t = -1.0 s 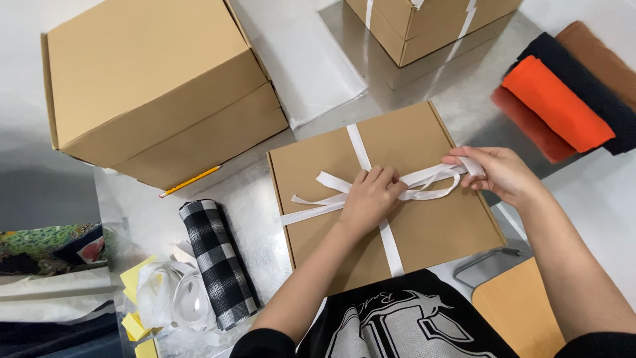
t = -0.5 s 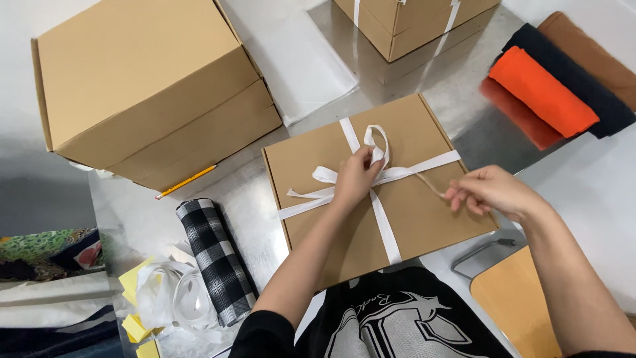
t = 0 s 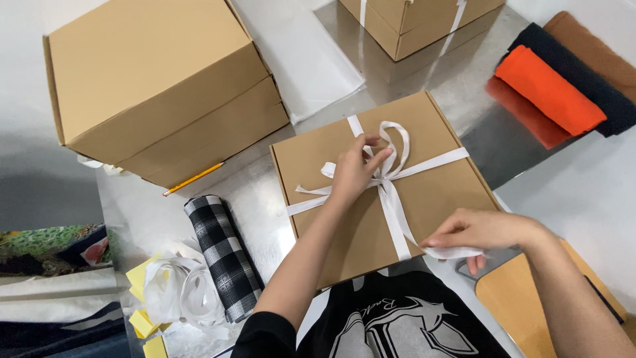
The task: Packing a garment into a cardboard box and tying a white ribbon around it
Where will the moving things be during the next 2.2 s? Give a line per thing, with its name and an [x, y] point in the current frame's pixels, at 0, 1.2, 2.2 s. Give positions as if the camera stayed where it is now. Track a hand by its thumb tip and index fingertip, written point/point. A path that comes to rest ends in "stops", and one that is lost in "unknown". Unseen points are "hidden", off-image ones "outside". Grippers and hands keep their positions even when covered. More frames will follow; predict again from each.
left hand: [388, 152]/[376, 147] [370, 220]/[369, 210] [354, 182]/[346, 168]
right hand: [430, 241]/[432, 256] [376, 174]/[379, 172] [412, 152]/[428, 137]

